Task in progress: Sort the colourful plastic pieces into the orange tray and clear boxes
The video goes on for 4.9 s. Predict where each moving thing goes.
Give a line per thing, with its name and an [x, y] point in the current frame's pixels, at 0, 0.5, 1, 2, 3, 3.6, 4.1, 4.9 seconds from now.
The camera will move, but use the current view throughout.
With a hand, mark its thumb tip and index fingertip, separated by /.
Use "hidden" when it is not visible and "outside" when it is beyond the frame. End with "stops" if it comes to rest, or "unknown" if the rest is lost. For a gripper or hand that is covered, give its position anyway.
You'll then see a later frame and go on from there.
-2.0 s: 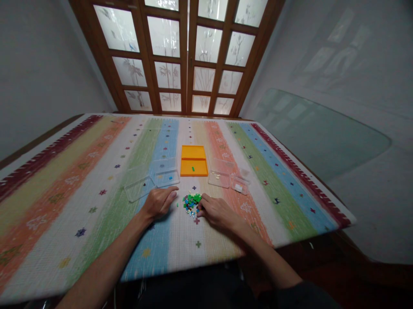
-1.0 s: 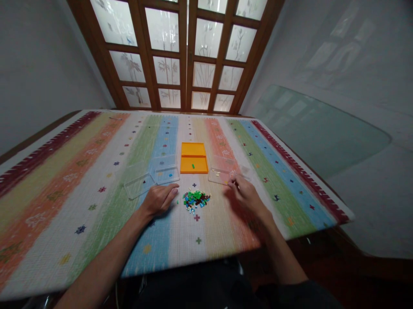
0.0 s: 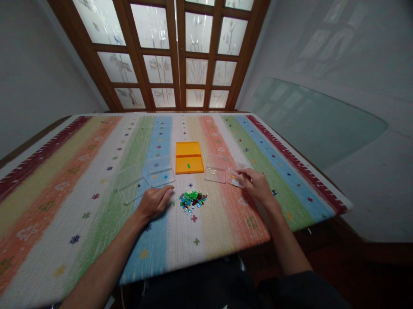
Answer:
small pale gold plastic piece: hidden hidden hidden hidden [202, 185] [220, 170] [219, 174] [219, 174]
right hand: [241, 176]/[235, 174] [217, 199]/[215, 201] [208, 195]/[205, 196] [205, 192]/[202, 195] [204, 187]/[203, 190] [222, 171]/[220, 170] [220, 170]/[217, 169] [193, 200]/[189, 199]

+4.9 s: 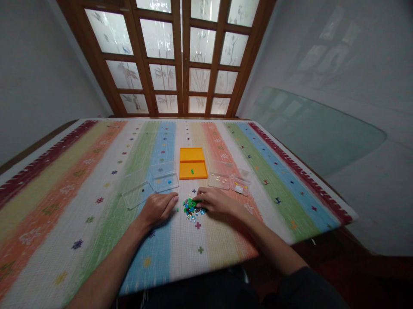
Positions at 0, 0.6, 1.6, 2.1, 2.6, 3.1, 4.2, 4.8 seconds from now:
small green plastic piece: hidden [196, 201] [195, 168] stops
few green plastic pieces: hidden hidden hidden hidden hidden [194, 202] [199, 171] [198, 174]
right hand: [197, 206]/[192, 205] [199, 200]/[196, 204] [200, 172]/[194, 172] [205, 177]/[197, 177] [198, 207]/[195, 208] [194, 205]/[194, 205] [201, 172]/[197, 172] [195, 195]/[189, 194]

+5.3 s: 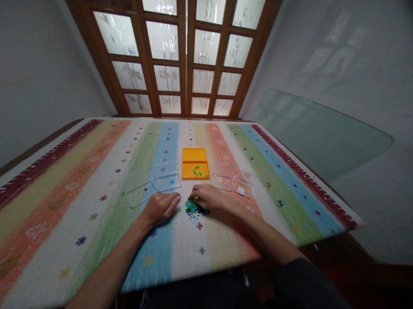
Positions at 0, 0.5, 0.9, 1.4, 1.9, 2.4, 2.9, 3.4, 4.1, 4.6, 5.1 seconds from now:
bunch of green plastic pieces: hidden hidden [190, 200] [191, 200] [191, 199] [196, 170] stops
left hand: [179, 199]/[180, 200] [178, 199]/[180, 200] [178, 199]/[179, 201] [178, 199]/[179, 201] [178, 199]/[179, 202] [178, 199]/[179, 202] [178, 199]/[179, 202] [178, 199]/[178, 202] [180, 200]/[183, 197] [183, 209]/[188, 209] [184, 209]/[189, 207]
right hand: [195, 201]/[188, 201] [193, 200]/[190, 201] [194, 203]/[191, 203] [192, 205]/[192, 202] [193, 203]/[190, 200] [197, 175]/[193, 173] [198, 172]/[193, 169] [203, 171]/[193, 166] [209, 189]/[204, 189] [204, 199]/[196, 201] [202, 200]/[195, 200]

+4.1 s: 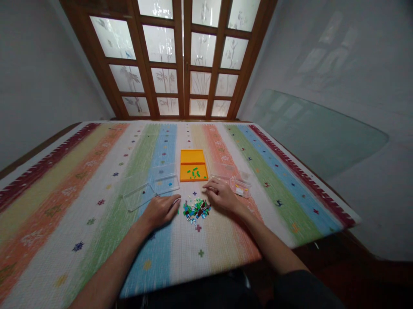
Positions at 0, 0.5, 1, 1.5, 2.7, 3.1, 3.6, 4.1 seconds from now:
left hand: [179, 203]/[181, 200] [181, 212]/[187, 212] [183, 212]/[188, 210] [184, 213]/[190, 211] [185, 215]/[190, 212] [185, 216]/[189, 213] [185, 215]/[189, 213] [182, 212]/[186, 216]
right hand: [208, 191]/[202, 191] [203, 201]/[194, 203] [201, 202]/[194, 203] [209, 191]/[204, 192] stops

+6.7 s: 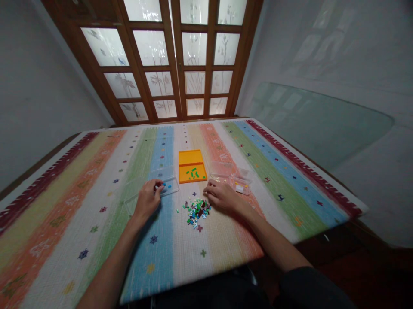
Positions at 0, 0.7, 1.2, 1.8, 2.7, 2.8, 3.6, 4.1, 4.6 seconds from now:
left hand: [162, 187]/[163, 185] [161, 185]/[163, 182] [156, 180]/[160, 176] [177, 208]/[183, 205] [184, 204]/[189, 203] [185, 204]/[191, 200] [184, 206]/[195, 208] [184, 205]/[191, 201] [183, 205]/[191, 204]

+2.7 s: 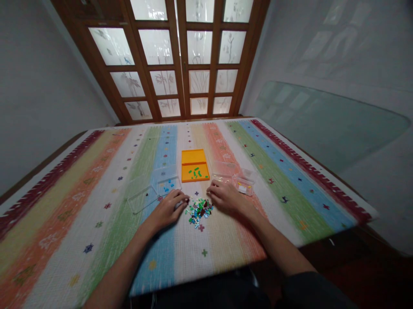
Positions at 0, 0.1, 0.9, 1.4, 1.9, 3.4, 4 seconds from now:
left hand: [186, 203]/[191, 202] [187, 203]/[193, 199] [186, 205]/[197, 208] [186, 204]/[193, 201] [185, 203]/[193, 203] [187, 205]/[195, 205] [186, 203]/[190, 207]

